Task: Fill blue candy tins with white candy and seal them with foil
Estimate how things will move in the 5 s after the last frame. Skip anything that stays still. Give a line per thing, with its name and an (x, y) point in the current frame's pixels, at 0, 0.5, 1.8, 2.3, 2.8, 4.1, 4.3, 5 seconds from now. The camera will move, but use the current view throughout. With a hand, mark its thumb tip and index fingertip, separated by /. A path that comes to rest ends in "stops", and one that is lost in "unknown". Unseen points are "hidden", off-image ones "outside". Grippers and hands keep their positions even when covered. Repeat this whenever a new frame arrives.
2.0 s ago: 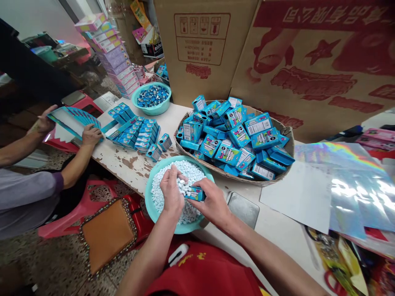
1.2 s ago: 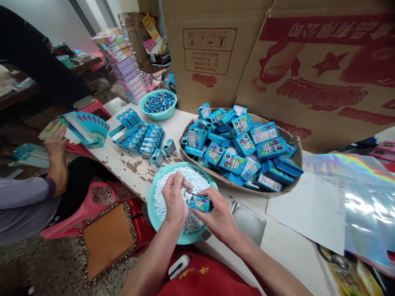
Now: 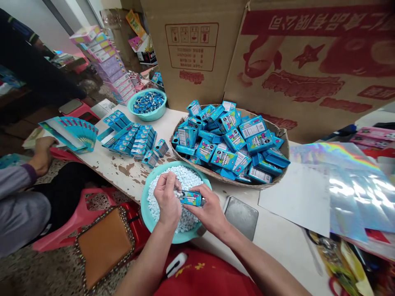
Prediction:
blue candy tin: (191, 198) (213, 206) (246, 220) (246, 220) (246, 220) (246, 220) (246, 220) (200, 204)
blue candy tin: (224, 159) (224, 159) hidden (209, 186) (225, 207) (292, 252) stops
left hand: (170, 171)/(173, 182) (171, 172)/(172, 177) (185, 178)/(179, 168) (196, 199)/(189, 181) (209, 203)/(207, 186) (170, 179)/(171, 182) (167, 176)/(169, 179) (174, 174)/(177, 187)
right hand: (186, 204)/(190, 193) (210, 213)/(215, 199) unknown

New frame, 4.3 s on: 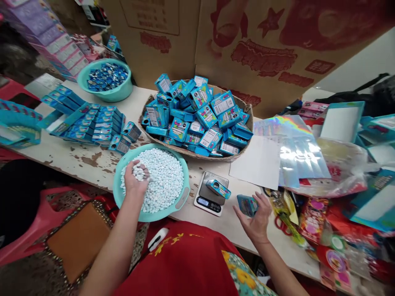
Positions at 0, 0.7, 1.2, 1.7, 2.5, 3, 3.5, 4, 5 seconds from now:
blue candy tin: (218, 189) (172, 182) (168, 180) (197, 181) (222, 185) (222, 185) (222, 186) (204, 179) (77, 156)
left hand: (135, 161)/(138, 163) (134, 153)/(142, 167) (133, 153)/(144, 167) (153, 158)/(153, 164) (155, 165)/(153, 166) (161, 164)/(158, 166) (157, 167)/(156, 169) (162, 164)/(168, 166) (107, 163)/(95, 158)
right hand: (234, 205)/(252, 195) (166, 188)/(170, 176) (161, 185)/(165, 174) (191, 185)/(195, 175) (241, 190)/(246, 183) (242, 193)/(243, 188) (225, 195)/(233, 184) (206, 185)/(211, 174) (213, 174)/(218, 161)

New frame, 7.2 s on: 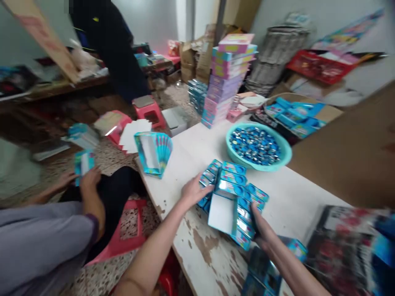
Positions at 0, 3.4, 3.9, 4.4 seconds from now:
partly filled display tray of tins: (227, 197) (192, 155) (183, 213) (192, 216)
left hand: (215, 187)/(206, 174) (182, 164)/(182, 158) (178, 213)/(177, 207) (181, 199)/(179, 187)
right hand: (252, 205)/(243, 209) (199, 169)/(206, 166) (190, 231)/(199, 219) (207, 245)/(206, 232)

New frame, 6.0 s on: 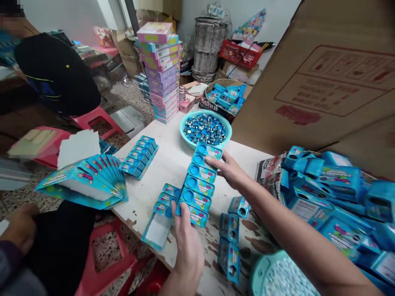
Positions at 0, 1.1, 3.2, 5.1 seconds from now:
full display tray of blue tins: (200, 184) (220, 178) stops
full display tray of blue tins: (139, 156) hidden (215, 179) (224, 184)
right hand: (206, 158)/(206, 152) (160, 136)/(166, 140) (236, 274)/(223, 219) (216, 130)/(218, 137)

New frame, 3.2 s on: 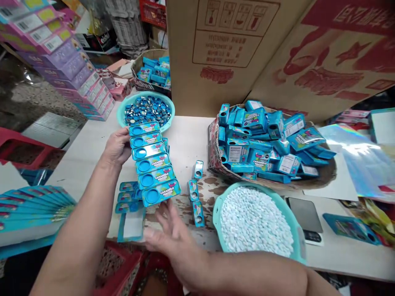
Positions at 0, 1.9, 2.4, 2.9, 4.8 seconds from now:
round blue foil seals: hidden (155, 118) (212, 234) (273, 256) (274, 237)
right hand: (146, 238)/(163, 194) (149, 114)/(156, 120) (194, 224)/(203, 228) (272, 259)/(255, 247) (280, 214)/(252, 215)

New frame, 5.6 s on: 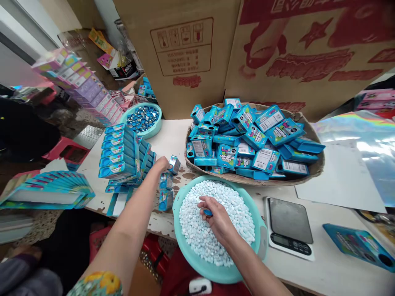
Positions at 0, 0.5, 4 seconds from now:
round blue foil seals: (208, 213) (192, 195) hidden
right hand: (206, 195)/(200, 199) (187, 180)/(186, 182) unknown

